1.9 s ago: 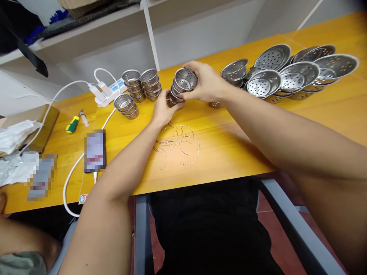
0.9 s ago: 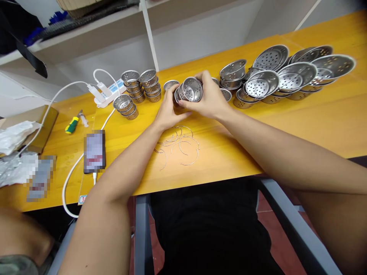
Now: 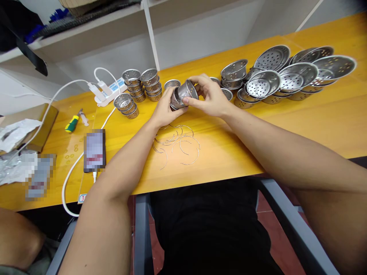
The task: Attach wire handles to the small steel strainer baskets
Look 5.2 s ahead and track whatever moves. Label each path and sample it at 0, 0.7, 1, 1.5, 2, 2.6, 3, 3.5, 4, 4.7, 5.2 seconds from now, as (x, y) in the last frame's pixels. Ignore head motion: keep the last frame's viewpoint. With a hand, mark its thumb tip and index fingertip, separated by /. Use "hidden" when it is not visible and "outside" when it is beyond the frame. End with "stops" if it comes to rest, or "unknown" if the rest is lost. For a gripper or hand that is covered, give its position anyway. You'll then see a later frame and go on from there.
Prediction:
small steel strainer basket: (188, 92) (189, 95) (189, 94) (177, 90) (172, 88) (173, 89) (172, 90) (172, 93) (173, 93) (181, 97) (183, 99)
small steel strainer basket: (178, 98) (168, 95) (170, 97) hidden hidden hidden hidden hidden hidden (165, 94) (165, 94)
thin curved wire handle: hidden hidden hidden hidden hidden hidden (173, 139) (173, 141) (190, 98) (191, 91) (193, 90)
left hand: (188, 110)/(181, 89) (177, 103)/(164, 86) (183, 106)/(169, 81) (185, 102)/(172, 78) (181, 96)/(166, 79) (182, 98)/(168, 79) (182, 99)/(166, 76) (185, 102)/(170, 83) (187, 106)/(171, 82) (192, 116)/(179, 82) (195, 116)/(183, 86)
right hand: (180, 103)/(181, 82) (180, 107)/(183, 84) (180, 105)/(185, 83) (184, 98)/(184, 80) (177, 139)/(177, 141) (176, 137)/(177, 141) (177, 139)/(177, 143) (175, 137)/(176, 139) (181, 99)/(182, 97) (185, 90)/(184, 90) (186, 86)/(188, 89)

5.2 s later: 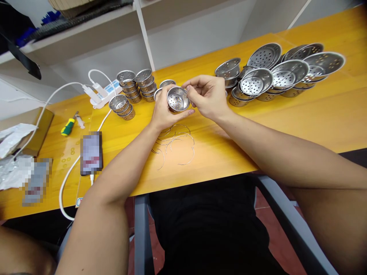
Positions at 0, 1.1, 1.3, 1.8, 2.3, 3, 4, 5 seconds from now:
thin curved wire handle: (187, 90) (189, 94) (189, 94) (186, 98) (184, 100) (183, 105) (185, 102) (185, 95)
right hand: (179, 87)/(182, 90) (184, 95)/(180, 93) (182, 102)/(182, 95) (182, 100)/(178, 97) (182, 107)/(179, 96) (186, 116)/(187, 103) (188, 112)/(188, 99) (184, 103)/(185, 97)

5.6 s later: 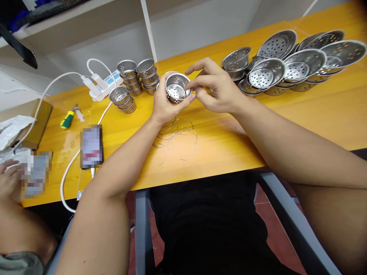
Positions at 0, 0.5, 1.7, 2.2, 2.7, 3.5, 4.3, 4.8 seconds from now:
small steel strainer basket: (178, 89) (179, 88) (184, 88) (180, 86) (223, 40) (229, 80) (233, 79) (233, 79)
small steel strainer basket: (161, 86) (161, 86) (161, 86) (161, 86) (161, 86) (168, 90) (168, 88) (172, 83)
left hand: (190, 101)/(178, 71) (190, 103)/(178, 72) (192, 105)/(180, 73) (187, 102)/(178, 73) (176, 90)/(172, 67) (168, 83)/(165, 73) (180, 93)/(161, 76) (180, 94)/(165, 71)
right hand: (187, 98)/(183, 93) (186, 104)/(175, 96) (180, 112)/(177, 63) (184, 109)/(178, 62) (192, 94)/(192, 57) (228, 93)/(224, 79) (185, 103)/(179, 94) (184, 126)/(183, 124)

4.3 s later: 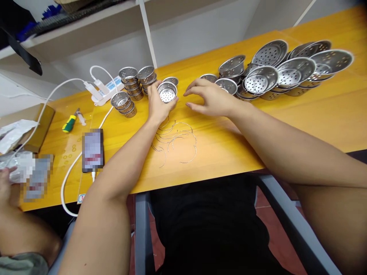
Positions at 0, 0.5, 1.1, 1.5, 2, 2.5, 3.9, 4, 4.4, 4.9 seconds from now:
small steel strainer basket: (167, 93) (172, 88) (173, 89) (174, 90) (171, 88) (172, 89) (181, 96) stops
thin curved wire handle: (183, 124) (182, 124) (190, 123) (192, 128) (189, 111) (188, 93) (191, 88) stops
left hand: (179, 98)/(161, 81) (180, 99)/(165, 77) (181, 100)/(167, 78) (181, 100)/(166, 79) (179, 97)/(164, 76) (181, 99)/(166, 77) (193, 111)/(181, 82) (193, 112)/(181, 82) (193, 111)/(181, 83) (187, 107)/(180, 84)
right hand: (185, 107)/(179, 99) (183, 129)/(183, 127) (202, 123)/(200, 126) (198, 128)/(198, 127) (190, 118)/(185, 114) (182, 94)/(185, 92) (179, 93)/(183, 85) (181, 90)/(184, 85) (181, 92)/(185, 89) (185, 88)/(184, 90)

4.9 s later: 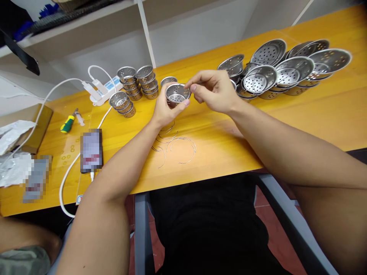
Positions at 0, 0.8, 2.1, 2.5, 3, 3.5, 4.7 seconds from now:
small steel strainer basket: (178, 95) (179, 97) (178, 94) (177, 94) (222, 55) (229, 81) (231, 80)
thin curved wire handle: (189, 89) (186, 100) (181, 96) hidden hidden hidden hidden
left hand: (186, 106)/(178, 84) (187, 109)/(181, 86) (187, 107)/(177, 78) (187, 106)/(174, 78) (181, 99)/(172, 77) (179, 103)/(170, 82) (175, 81)/(168, 89)
right hand: (183, 88)/(183, 90) (189, 105)/(190, 96) (180, 111)/(175, 99) (181, 113)/(178, 92) (217, 76)/(219, 39) (220, 92)/(222, 74) (178, 136)/(175, 131)

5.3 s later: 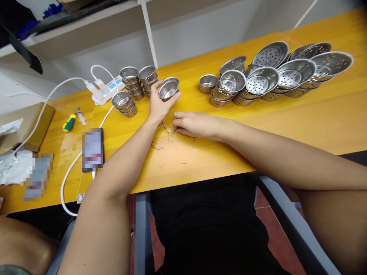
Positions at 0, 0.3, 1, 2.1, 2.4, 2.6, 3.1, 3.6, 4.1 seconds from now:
small steel strainer basket: (169, 89) (173, 93) (175, 92) (178, 95) (180, 96) (182, 97) (178, 96) (181, 97) (182, 98)
thin curved wire handle: (171, 130) (174, 131) (192, 83) (193, 80) (192, 89) (191, 89) (187, 94) (187, 99) (187, 101)
left hand: (180, 93)/(165, 80) (188, 101)/(171, 84) (189, 102)/(175, 82) (190, 105)/(178, 86) (191, 110)/(180, 83) (192, 115)/(182, 84) (185, 107)/(182, 89) (190, 108)/(183, 88) (192, 108)/(185, 88)
right hand: (176, 130)/(177, 132) (178, 131)/(179, 133) (185, 86)/(191, 85) (187, 83)/(193, 84) (182, 92)/(191, 92) (181, 93)/(191, 93) (189, 102)/(187, 94) (188, 104)/(192, 98) (188, 105)/(191, 98)

